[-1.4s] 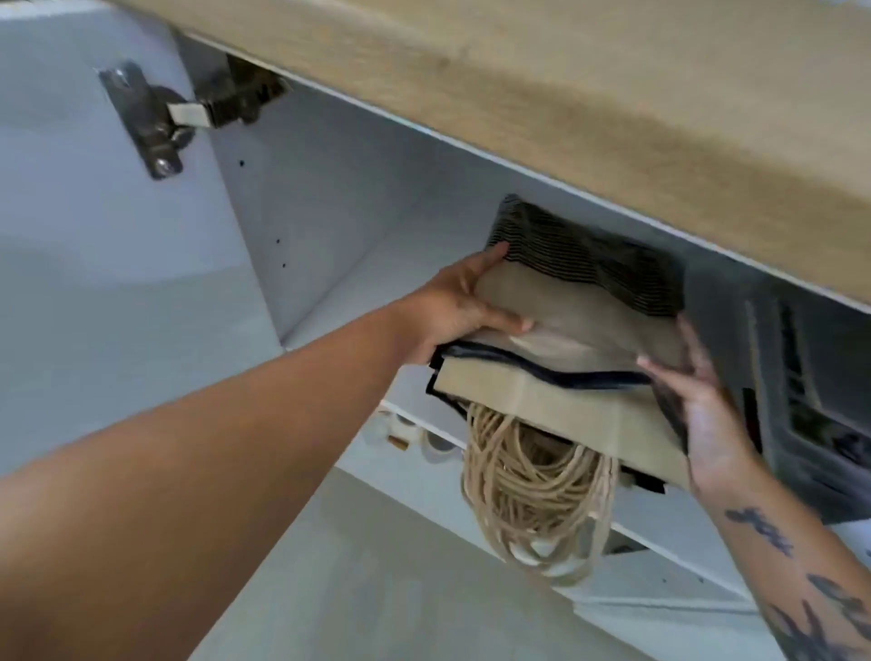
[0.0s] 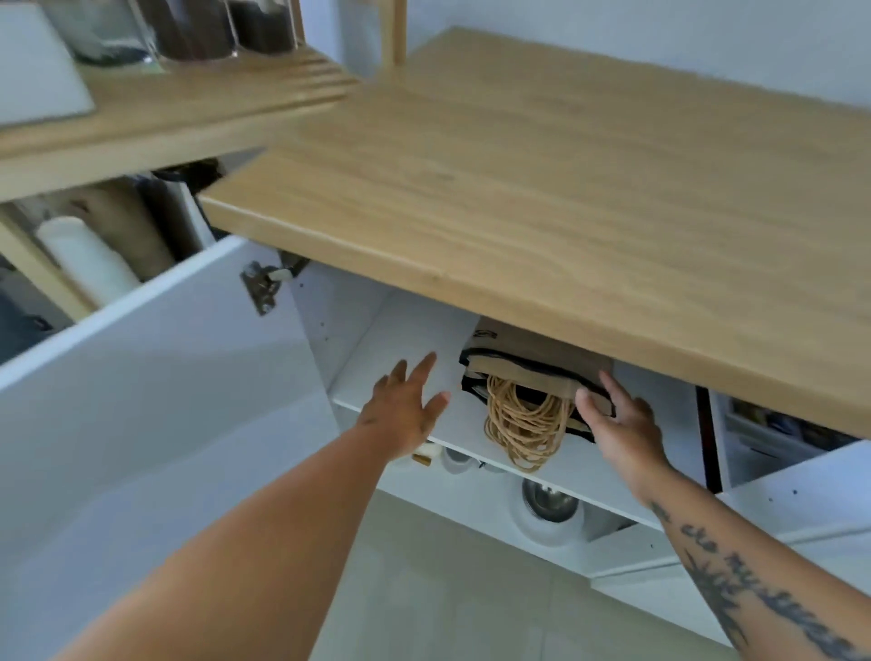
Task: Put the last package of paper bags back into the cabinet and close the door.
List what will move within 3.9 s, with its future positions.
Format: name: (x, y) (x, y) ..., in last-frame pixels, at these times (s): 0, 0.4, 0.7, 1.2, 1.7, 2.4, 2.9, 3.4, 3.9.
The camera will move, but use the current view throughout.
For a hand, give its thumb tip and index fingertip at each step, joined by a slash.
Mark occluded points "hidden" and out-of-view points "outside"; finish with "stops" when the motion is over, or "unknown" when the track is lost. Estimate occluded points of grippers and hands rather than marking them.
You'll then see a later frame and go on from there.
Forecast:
white cabinet door: (150, 436) (150, 436) (150, 436) outside outside (400, 650) (502, 579) (532, 496) (549, 454)
left hand: (447, 390)/(430, 347) (250, 572)/(242, 447) outside outside unknown
right hand: (578, 385)/(600, 365) (474, 515)/(503, 444) (283, 487)/(321, 374) (424, 313)/(447, 231) (476, 309)/(472, 240) (856, 345)/(783, 290) outside/(845, 294) outside outside/(856, 289)

